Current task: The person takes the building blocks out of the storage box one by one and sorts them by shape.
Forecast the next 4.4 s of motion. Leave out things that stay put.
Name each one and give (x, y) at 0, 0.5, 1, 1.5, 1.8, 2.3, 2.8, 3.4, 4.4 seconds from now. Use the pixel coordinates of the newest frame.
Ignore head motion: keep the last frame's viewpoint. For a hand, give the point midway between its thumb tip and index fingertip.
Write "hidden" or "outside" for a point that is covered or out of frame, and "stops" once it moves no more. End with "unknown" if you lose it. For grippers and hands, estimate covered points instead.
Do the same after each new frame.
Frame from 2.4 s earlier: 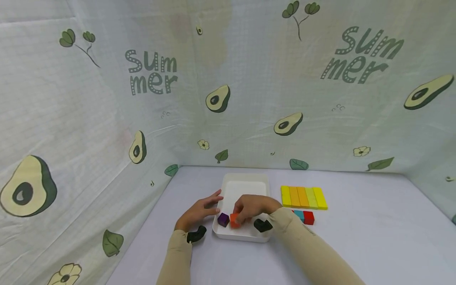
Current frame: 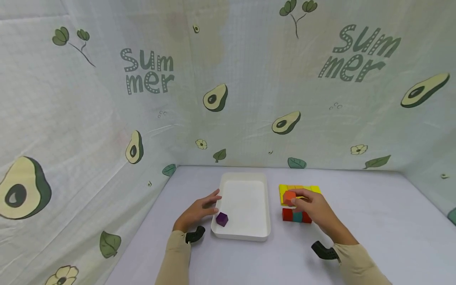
orange cube block: (289, 198) (302, 201) (310, 205) (317, 210) (319, 214) (318, 216) stops
right hand: (293, 198) (306, 201) (314, 205) (322, 211) (325, 214) (324, 216) (323, 216) (321, 216) (317, 204)

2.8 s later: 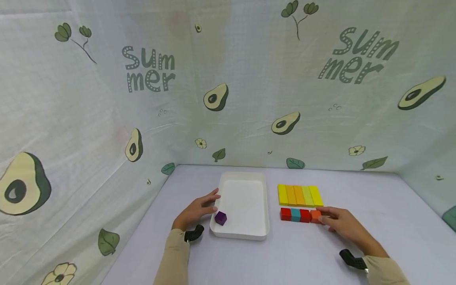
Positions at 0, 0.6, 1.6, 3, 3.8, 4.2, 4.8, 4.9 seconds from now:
right hand: (321, 216) (320, 215) (316, 204) (240, 207) (223, 222) stops

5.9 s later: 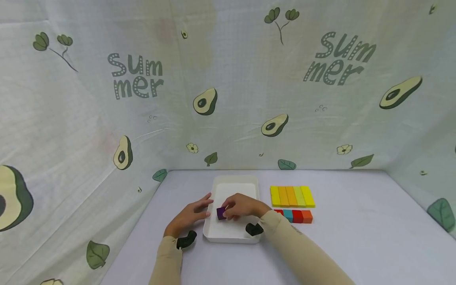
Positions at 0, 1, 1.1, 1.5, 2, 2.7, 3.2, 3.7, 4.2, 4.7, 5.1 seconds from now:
purple cube block: (222, 213) (234, 198) (236, 199) (243, 197) (258, 196) (276, 198) (287, 200) (297, 202) (305, 204) (315, 207) (318, 213)
right hand: (223, 216) (235, 199) (237, 199) (246, 198) (261, 196) (280, 197) (291, 200) (301, 201) (311, 203) (321, 206) (324, 212)

